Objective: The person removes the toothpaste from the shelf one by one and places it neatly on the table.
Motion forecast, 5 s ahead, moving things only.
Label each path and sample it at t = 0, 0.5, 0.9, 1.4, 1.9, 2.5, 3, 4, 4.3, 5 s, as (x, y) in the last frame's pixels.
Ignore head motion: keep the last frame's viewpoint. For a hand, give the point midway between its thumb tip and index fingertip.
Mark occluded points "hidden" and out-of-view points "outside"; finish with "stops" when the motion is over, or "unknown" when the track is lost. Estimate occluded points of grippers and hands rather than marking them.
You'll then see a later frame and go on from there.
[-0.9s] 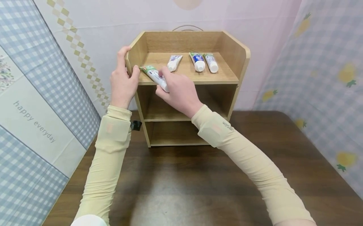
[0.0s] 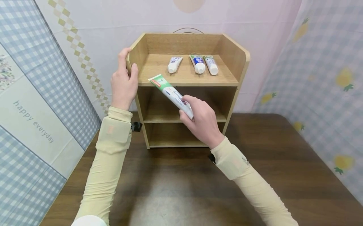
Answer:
white toothpaste tube with green end: (172, 95) (188, 111) (202, 119) (215, 129) (229, 136) (242, 143) (247, 146) (236, 149) stops
right hand: (184, 104) (202, 123) (215, 130) (228, 139) (242, 147) (254, 152) (255, 151) (239, 156) (237, 154) (231, 139)

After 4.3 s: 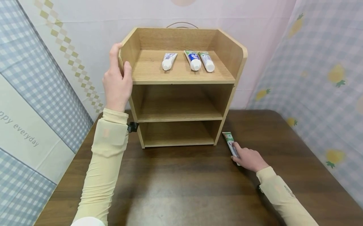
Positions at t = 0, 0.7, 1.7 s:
right hand: (233, 152) (227, 137) (179, 71)

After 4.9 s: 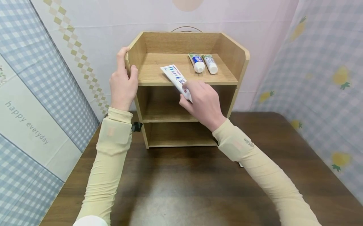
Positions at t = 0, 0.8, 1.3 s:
white toothpaste tube with blue lettering: (178, 81) (196, 98) (219, 109)
right hand: (186, 91) (209, 111) (232, 123)

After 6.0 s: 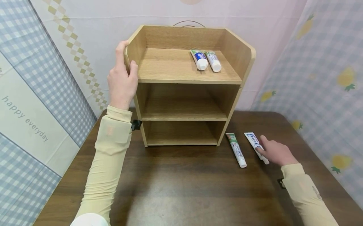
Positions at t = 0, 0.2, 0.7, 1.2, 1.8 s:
right hand: (260, 147) (255, 142) (243, 123) (228, 101) (217, 70)

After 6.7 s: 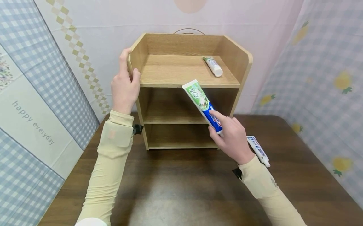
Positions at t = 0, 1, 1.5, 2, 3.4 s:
blue and green toothpaste tube: (204, 106) (220, 135) (236, 143) (251, 151) (278, 155)
right hand: (212, 120) (230, 143) (246, 149) (261, 157) (283, 158)

